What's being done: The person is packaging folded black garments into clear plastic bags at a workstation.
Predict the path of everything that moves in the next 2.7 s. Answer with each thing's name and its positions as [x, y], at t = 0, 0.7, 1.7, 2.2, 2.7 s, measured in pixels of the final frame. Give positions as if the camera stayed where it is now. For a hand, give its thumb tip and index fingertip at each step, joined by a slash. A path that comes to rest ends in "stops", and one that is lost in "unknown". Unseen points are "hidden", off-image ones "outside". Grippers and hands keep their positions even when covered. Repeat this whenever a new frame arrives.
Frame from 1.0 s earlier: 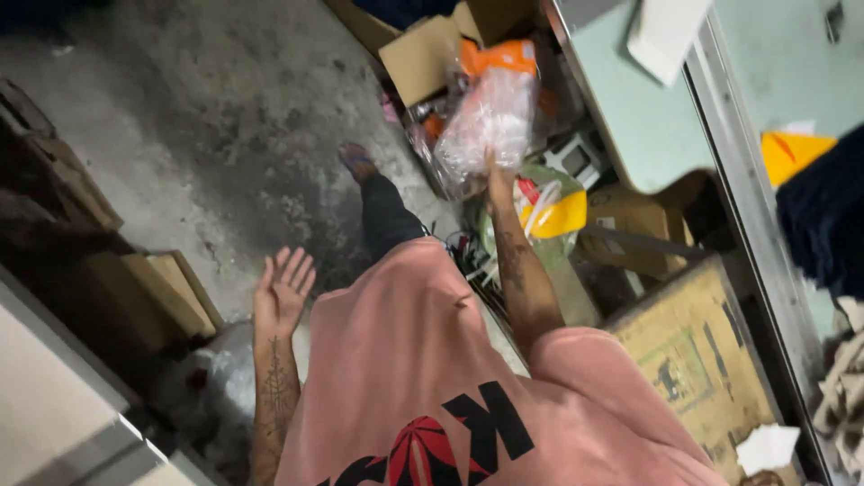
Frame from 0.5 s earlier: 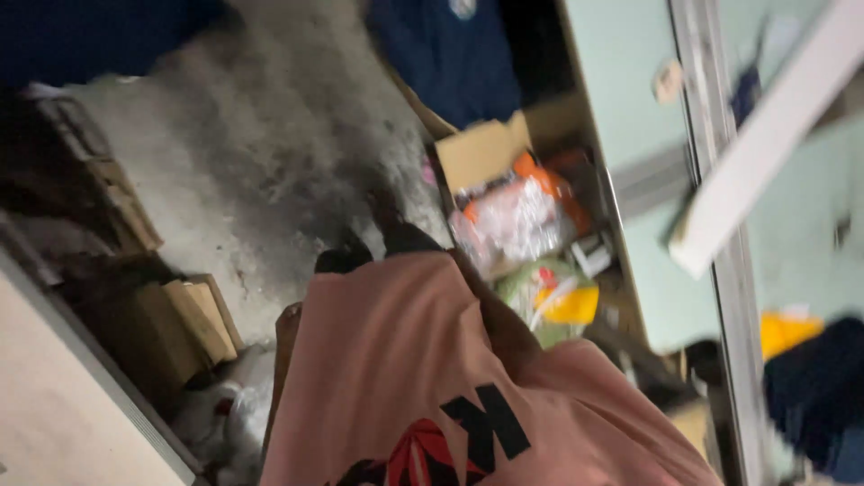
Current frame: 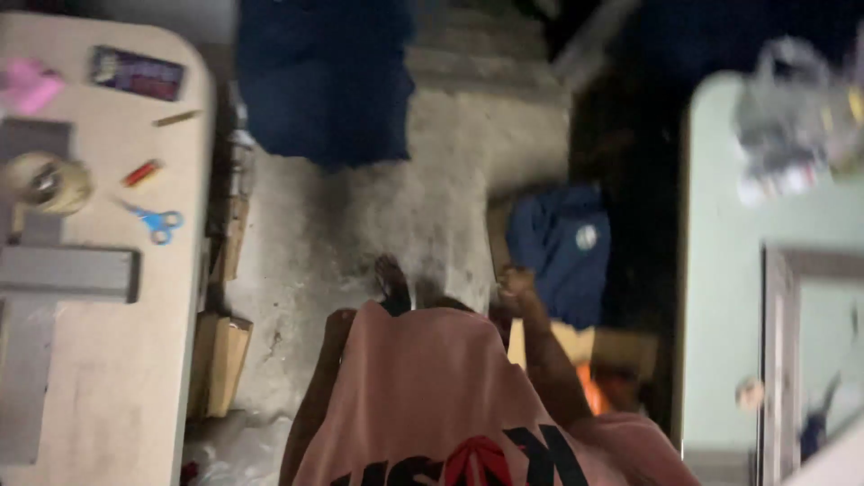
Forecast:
left hand: [365, 299]/[363, 300] [348, 345]/[351, 347] [343, 449]/[341, 441] outside/[389, 477] unknown
right hand: [505, 265]/[502, 255] [251, 178]/[255, 187] [128, 451]/[99, 464] outside outside

